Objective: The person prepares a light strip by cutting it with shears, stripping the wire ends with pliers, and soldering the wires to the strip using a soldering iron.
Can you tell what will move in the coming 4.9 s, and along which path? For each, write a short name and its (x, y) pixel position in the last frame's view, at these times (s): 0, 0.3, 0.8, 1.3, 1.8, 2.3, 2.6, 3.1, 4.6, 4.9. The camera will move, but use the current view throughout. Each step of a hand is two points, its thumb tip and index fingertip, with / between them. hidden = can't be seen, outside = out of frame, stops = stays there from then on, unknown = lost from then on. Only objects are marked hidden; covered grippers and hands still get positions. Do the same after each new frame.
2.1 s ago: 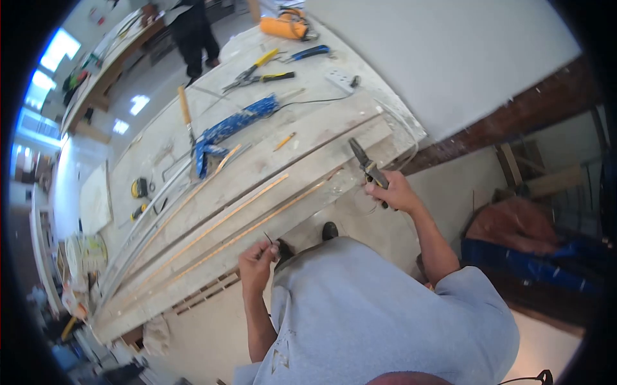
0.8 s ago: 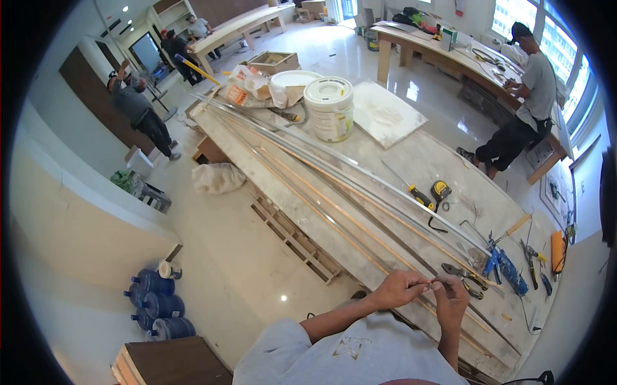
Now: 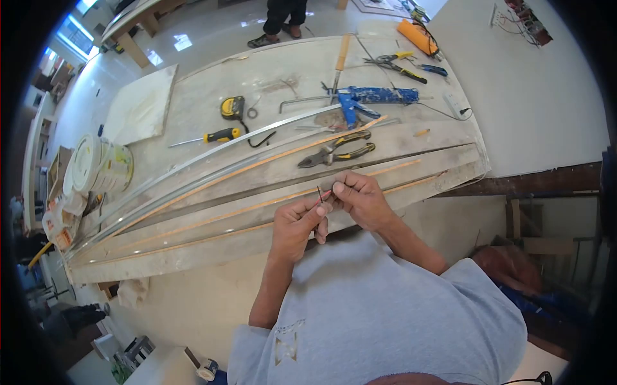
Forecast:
black and yellow combination pliers: (335, 151) (335, 151) (335, 151) (335, 151) (335, 151) (332, 154) (411, 144) (473, 181) (401, 185) (406, 187)
short black wire: (320, 195) (362, 184) (420, 156) (446, 159) (406, 179) (307, 150) (335, 150) (331, 150) (384, 169) (400, 172)
short red wire: (323, 202) (354, 191) (388, 179) (416, 168) hidden hidden hidden (308, 152) stops
left hand: (323, 203)/(329, 206) (365, 191)/(367, 197) (399, 167)/(399, 172) (430, 168)/(429, 164) (394, 183)/(392, 184) (298, 155)/(296, 154) (323, 152)/(322, 151) (326, 161)/(325, 162) (384, 170)/(383, 168) (400, 172)/(400, 172)
right hand: (335, 187)/(326, 186) (370, 181)/(361, 178) (428, 140)/(425, 140) (461, 148)/(460, 148) (417, 167)/(415, 162) (359, 162)/(357, 152) (427, 163)/(429, 150) (484, 182)/(470, 181) (406, 204)/(408, 190) (414, 205)/(399, 199)

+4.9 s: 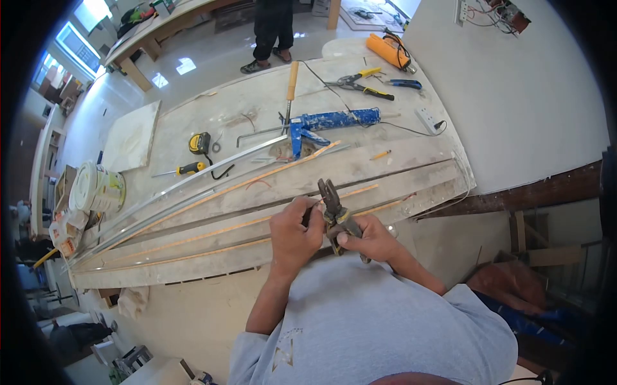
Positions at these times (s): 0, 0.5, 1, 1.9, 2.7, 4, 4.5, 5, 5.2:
black and yellow combination pliers: (337, 217) (341, 215) (381, 216) (372, 210) (470, 213) (414, 226) (354, 220) (345, 221) (345, 219)
short black wire: (316, 204) (324, 204) (350, 212) (363, 221) (314, 228) (411, 239) (330, 207) (327, 212) (326, 219)
left hand: (317, 203)/(316, 203) (320, 206)/(319, 205) (348, 210)/(349, 210) (357, 225)/(361, 218) (317, 227)/(321, 224) (398, 239)/(411, 234) (325, 208)/(327, 204) (328, 216)/(328, 208) (330, 218)/(330, 214)
right hand: (339, 236)/(329, 229) (340, 235)/(336, 219) (370, 237)/(361, 234) (365, 229)/(364, 226) (455, 222)/(466, 205) (399, 247)/(391, 239) (346, 250)/(341, 228) (339, 241)/(340, 218) (350, 237)/(350, 216)

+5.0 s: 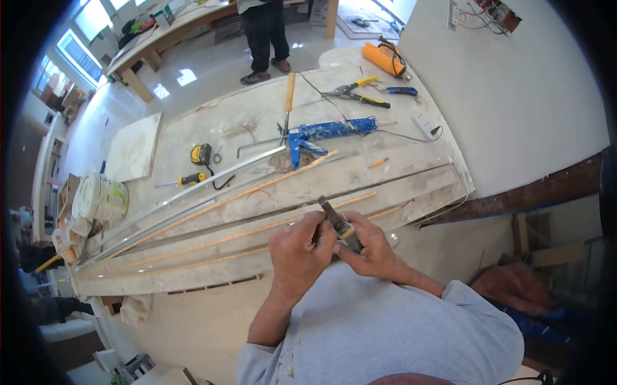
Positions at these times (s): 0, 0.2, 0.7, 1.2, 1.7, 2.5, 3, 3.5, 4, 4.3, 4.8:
black and yellow combination pliers: (341, 227) (341, 226) (341, 229) (342, 233) (336, 226) (326, 219) (300, 222) (238, 224) (221, 218) (207, 204) (286, 192)
short black wire: (323, 218) (322, 225) (317, 236) (318, 237) (312, 220) (306, 216) (278, 224) (215, 225) (201, 232) (200, 231) (272, 219)
left hand: (324, 222)/(324, 215) (326, 224)/(325, 220) (323, 230)/(324, 230) (326, 238)/(329, 237) (316, 217)/(315, 216) (312, 213)/(308, 212) (284, 227)/(280, 227) (196, 226)/(210, 236) (167, 225)/(175, 239) (162, 235)/(177, 248) (219, 225)/(241, 241)
right hand: (336, 247)/(336, 224) (347, 243)/(346, 222) (351, 238)/(351, 219) (355, 236)/(351, 221) (346, 245)/(343, 229) (341, 239)/(334, 222) (316, 246)/(308, 237) (253, 250)/(247, 241) (221, 242)/(216, 233) (199, 233)/(198, 218) (277, 224)/(270, 209)

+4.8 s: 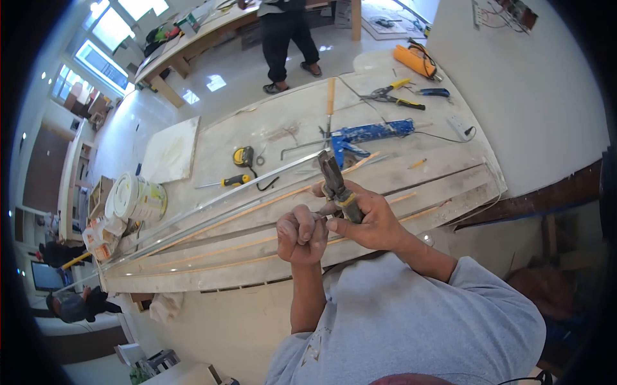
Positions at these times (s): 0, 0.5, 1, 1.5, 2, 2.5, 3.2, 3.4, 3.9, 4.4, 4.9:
black and yellow combination pliers: (340, 192) (417, 185) (427, 191) (426, 185) (417, 180) (348, 206) (337, 216) (348, 224) (329, 221) (331, 218) (384, 209)
short black wire: (326, 218) (395, 204) (410, 207) (407, 210) (380, 218) (333, 233) (276, 214) (279, 212) (262, 264) stops
left hand: (275, 223)/(294, 239) (390, 199)/(393, 198) (413, 206)/(416, 204) (406, 213)/(409, 214) (378, 223)/(381, 223) (321, 238)/(317, 238) (268, 218)/(262, 218) (270, 217)/(264, 217) (253, 266)/(250, 266) (255, 262)/(251, 259) (296, 195)/(292, 197)
right hand: (331, 222)/(324, 207) (417, 199)/(418, 187) (430, 204)/(428, 190) (427, 200)/(421, 186) (411, 198)/(405, 187) (344, 224)/(340, 215) (324, 233)/(327, 222) (332, 237)/(336, 225) (319, 235)/(320, 223) (322, 233)/(323, 223) (380, 211)/(372, 216)

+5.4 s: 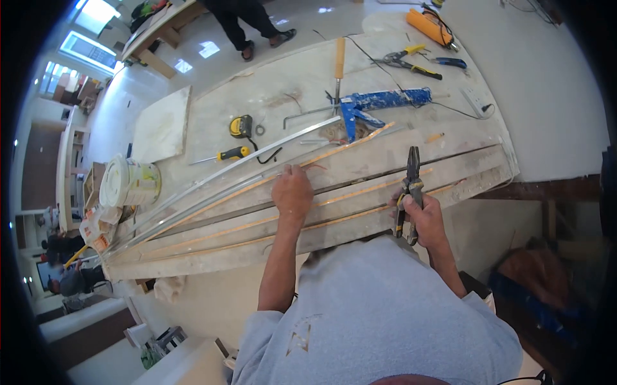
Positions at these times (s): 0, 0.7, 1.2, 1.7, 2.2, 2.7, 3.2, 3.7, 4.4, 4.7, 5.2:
black and yellow combination pliers: (412, 189) (379, 189) (379, 192) (373, 188) (368, 185) (342, 222) (361, 227) (352, 232) (359, 226) (374, 240) (409, 204)
short red wire: (313, 167) (356, 205) (362, 204) (323, 200) (342, 230) (315, 215) (339, 223) (335, 233) (337, 232) (361, 240) (397, 193)
left hand: (304, 171)/(300, 174) (353, 210)/(350, 203) (356, 199)/(359, 196) (315, 201)/(319, 194) (332, 233)/(336, 230) (312, 215)/(313, 210) (338, 223)/(338, 217) (330, 233)/(334, 223) (344, 226)/(344, 221) (357, 238)/(362, 241) (407, 197)/(404, 198)
right hand: (404, 195)/(396, 194) (361, 212)/(360, 203) (361, 212)/(363, 201) (362, 222)/(362, 199) (362, 215)/(363, 207) (341, 247)/(338, 227) (357, 250)/(356, 228) (377, 233)/(376, 225) (384, 231)/(383, 220) (401, 232)/(404, 228) (425, 217)/(426, 201)

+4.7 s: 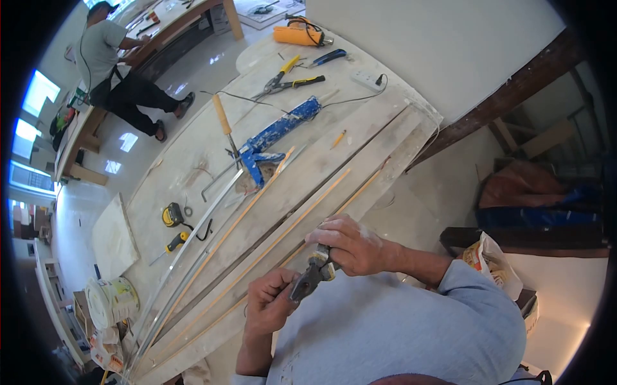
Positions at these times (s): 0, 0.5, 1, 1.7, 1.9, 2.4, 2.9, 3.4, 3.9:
black and yellow combination pliers: (314, 271) (334, 221) (342, 188) (367, 194) (378, 207) (354, 285) (337, 365) (356, 369) (370, 361)
short red wire: (297, 280) (311, 223) (323, 186) (358, 192) (374, 213) (342, 312) (327, 381) hidden hidden
left hand: (294, 280)/(299, 279) (322, 220)/(321, 221) (331, 185)/(329, 183) (357, 186)/(359, 189) (373, 209)/(381, 214) (344, 311)/(349, 309) (332, 379)/(330, 381) outside (367, 373)/(361, 371)
right hand: (336, 251)/(335, 247) (357, 222)/(347, 209) (371, 201)/(357, 184) (380, 188)/(375, 179) (383, 194)/(384, 188) (363, 284)/(356, 283) (355, 358)/(341, 363) (374, 362)/(361, 370) (386, 356)/(378, 360)

